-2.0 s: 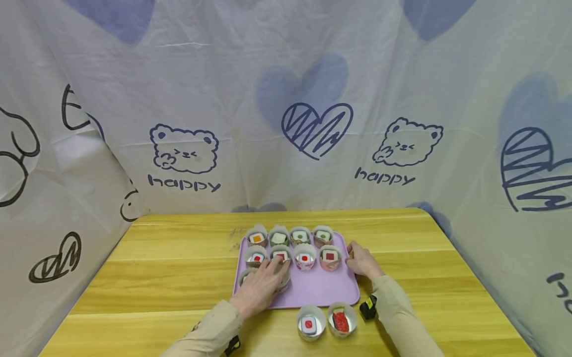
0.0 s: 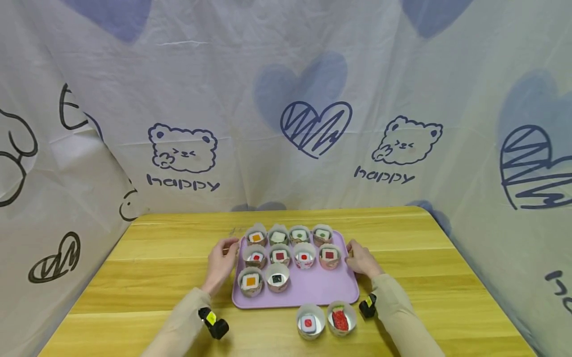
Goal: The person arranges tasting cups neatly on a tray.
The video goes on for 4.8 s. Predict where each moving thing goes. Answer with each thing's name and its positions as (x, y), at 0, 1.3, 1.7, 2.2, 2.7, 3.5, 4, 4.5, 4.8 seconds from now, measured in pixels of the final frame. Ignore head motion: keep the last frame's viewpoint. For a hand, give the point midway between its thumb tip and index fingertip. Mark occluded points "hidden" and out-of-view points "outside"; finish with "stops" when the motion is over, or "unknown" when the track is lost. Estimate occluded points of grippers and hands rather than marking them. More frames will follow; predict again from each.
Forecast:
left hand: (239, 239) (239, 255) stops
right hand: (342, 251) (342, 252) (344, 243) (336, 239) (314, 260) (298, 298) (296, 318) (298, 326) (300, 325)

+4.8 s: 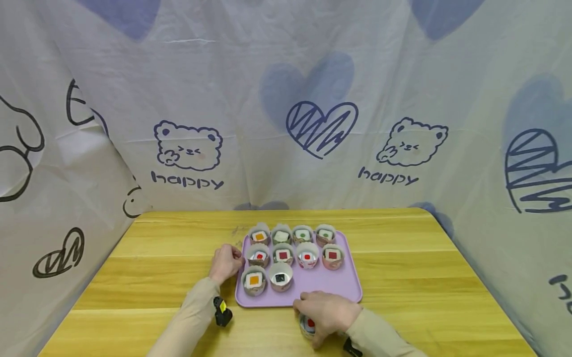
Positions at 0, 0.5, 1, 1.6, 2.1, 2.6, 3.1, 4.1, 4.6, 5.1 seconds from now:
paper cup with red-dot white sushi: (310, 323) (310, 323) (309, 319) (312, 309) (315, 300) (317, 284) (315, 275) (310, 275) (308, 280) (308, 280)
right hand: (303, 324) (305, 321) (304, 318) (306, 307) (309, 296) (310, 281) (308, 272) (304, 271) stops

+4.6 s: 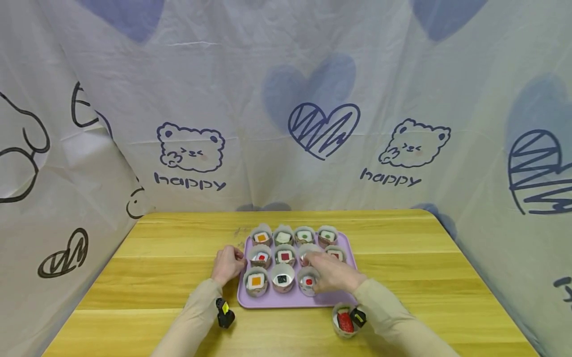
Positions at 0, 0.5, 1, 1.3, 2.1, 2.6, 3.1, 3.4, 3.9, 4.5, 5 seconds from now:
right hand: (306, 275) (306, 275) (305, 272) (308, 270) (334, 270) (345, 287) (341, 305) (339, 310) (337, 315) (335, 314) (337, 310)

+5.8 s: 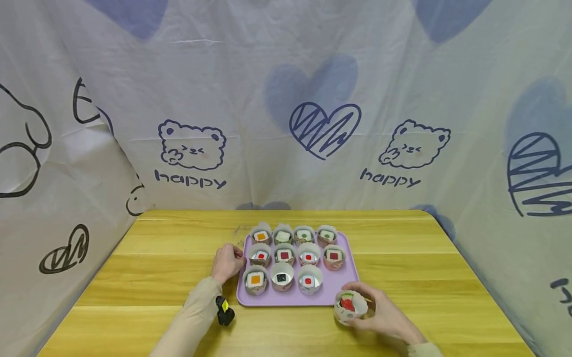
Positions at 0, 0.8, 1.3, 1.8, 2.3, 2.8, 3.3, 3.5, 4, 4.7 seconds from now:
paper cup with red roe sushi: (350, 307) (351, 292) (346, 283) (343, 281) stops
right hand: (340, 297) (339, 284) (334, 275) stops

